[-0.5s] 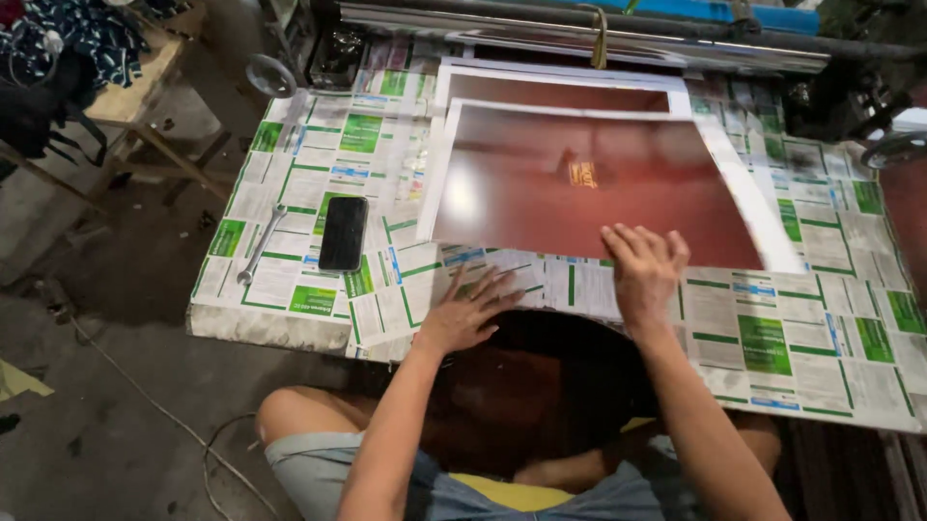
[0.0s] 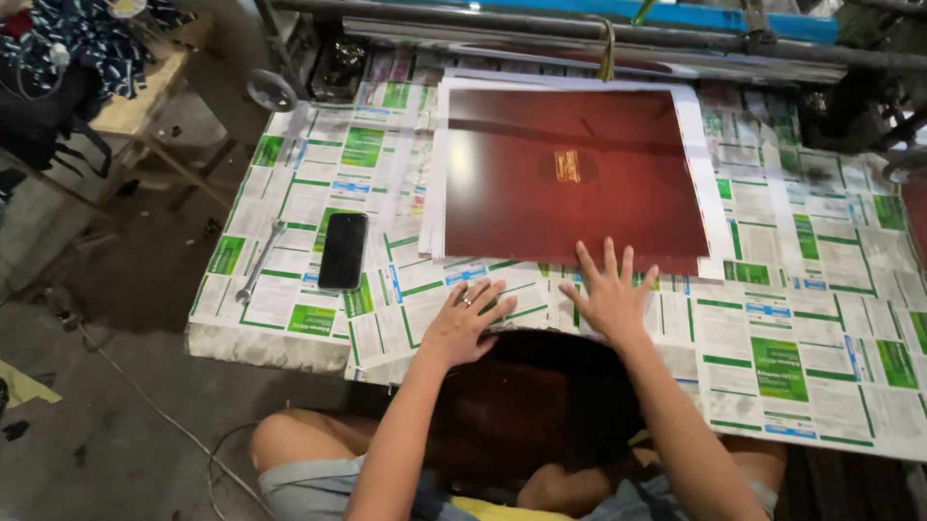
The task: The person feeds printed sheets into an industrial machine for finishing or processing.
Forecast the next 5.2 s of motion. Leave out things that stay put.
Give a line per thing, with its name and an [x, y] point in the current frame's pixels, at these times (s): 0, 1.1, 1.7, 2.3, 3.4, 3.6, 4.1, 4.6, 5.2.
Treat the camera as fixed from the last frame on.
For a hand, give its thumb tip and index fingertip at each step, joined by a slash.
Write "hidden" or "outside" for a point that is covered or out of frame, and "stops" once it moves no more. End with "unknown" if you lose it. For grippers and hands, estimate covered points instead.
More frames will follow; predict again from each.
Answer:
dark red printed sheet with gold logo: [571, 172] outside outside outside outside outside hidden hidden hidden
dark red printed sheet with gold logo: hidden [553, 182] [554, 176] [552, 170] [553, 188] [550, 193] [554, 200] [561, 199] [560, 213]
left hand: [492, 338]/[512, 295] [424, 241]/[387, 230] [436, 247]/[406, 232] [434, 254]/[409, 231] [428, 251]/[409, 235] [428, 250]/[407, 235] [425, 242]/[407, 230] [434, 244]/[407, 222] [477, 328]/[464, 295]
right hand: [561, 286]/[581, 242] [650, 201]/[681, 179] [555, 134]/[568, 118] [527, 116]/[554, 85] [516, 118]/[552, 88] [514, 120]/[551, 89] [517, 171]/[539, 136] [573, 308]/[582, 267] [590, 287]/[577, 267]

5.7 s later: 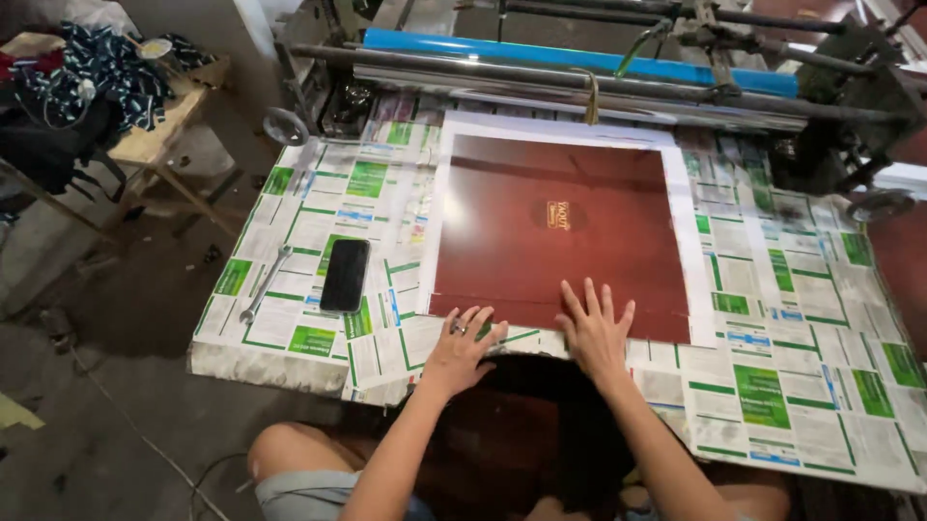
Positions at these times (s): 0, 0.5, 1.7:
dark red printed sheet with gold logo: [559, 220] [568, 180] [570, 126]
dark red printed sheet with gold logo: [543, 314] [543, 314] [565, 241]
left hand: [490, 367]/[505, 323] [476, 346]/[503, 323] [486, 350]/[511, 324]
right hand: [559, 319]/[565, 285] [546, 284]/[563, 244] [557, 326]/[558, 284]

